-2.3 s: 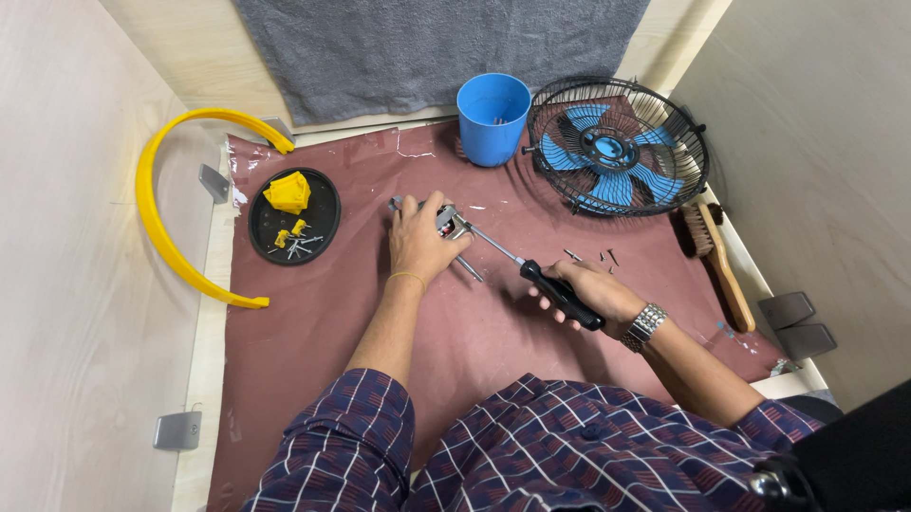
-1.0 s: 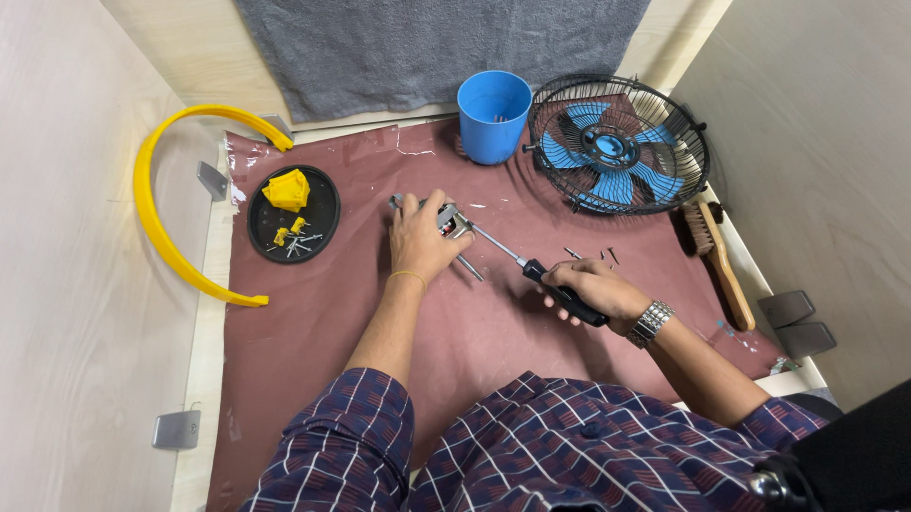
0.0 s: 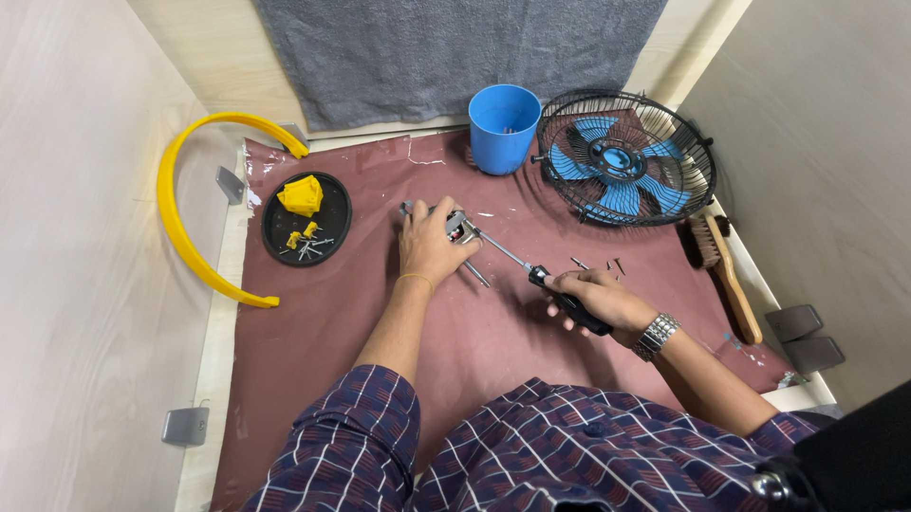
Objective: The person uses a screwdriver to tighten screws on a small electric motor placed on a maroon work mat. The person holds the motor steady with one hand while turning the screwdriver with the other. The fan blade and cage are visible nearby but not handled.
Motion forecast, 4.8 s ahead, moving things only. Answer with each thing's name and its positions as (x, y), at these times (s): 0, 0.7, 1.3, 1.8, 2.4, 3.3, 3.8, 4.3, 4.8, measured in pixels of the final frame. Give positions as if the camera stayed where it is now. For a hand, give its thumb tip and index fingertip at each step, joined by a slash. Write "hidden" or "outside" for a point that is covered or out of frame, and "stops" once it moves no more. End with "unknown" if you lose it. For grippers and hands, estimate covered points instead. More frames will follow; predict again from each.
long metal screw: hidden hidden (476, 232) (476, 232) (476, 232) (471, 231) (478, 235) (484, 222) (494, 234)
left hand: (475, 244)/(457, 212) (477, 245)/(458, 215) (475, 247)/(458, 216) (477, 248)/(459, 217) (477, 247)/(456, 214) (456, 212)/(452, 211) (476, 239)/(476, 233) (485, 227)/(482, 223) (507, 233)/(503, 231)
right hand: (553, 281)/(552, 298) (547, 291)/(547, 298) (554, 281)/(545, 296) (544, 305)/(552, 294) (550, 312)/(553, 301) (546, 311)/(548, 300) (551, 309)/(551, 299) (544, 310)/(559, 289) (536, 271)/(552, 246)

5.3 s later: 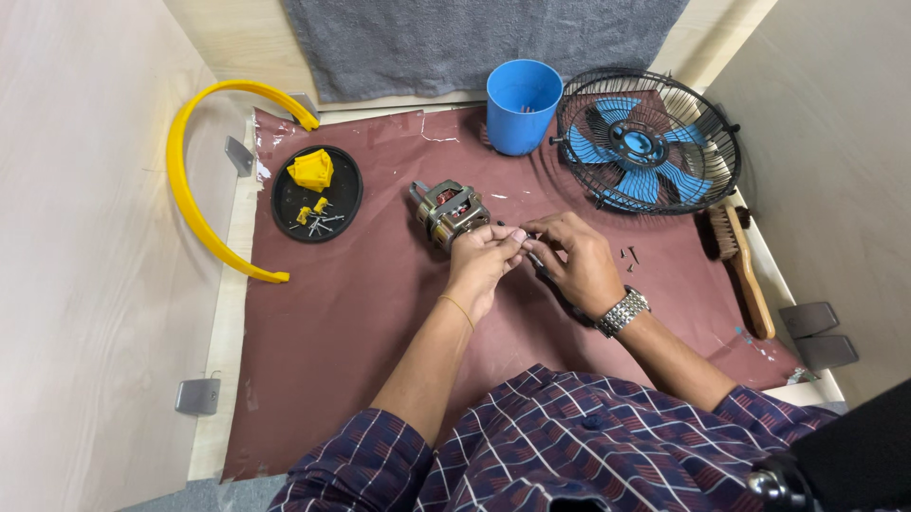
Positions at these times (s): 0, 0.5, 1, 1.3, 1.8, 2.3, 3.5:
right hand: (531, 245)/(528, 226) (540, 242)/(547, 238) (539, 233)/(536, 229) (536, 229)/(532, 232) (534, 231)/(530, 235) (530, 224)/(528, 249) (522, 234)/(522, 244)

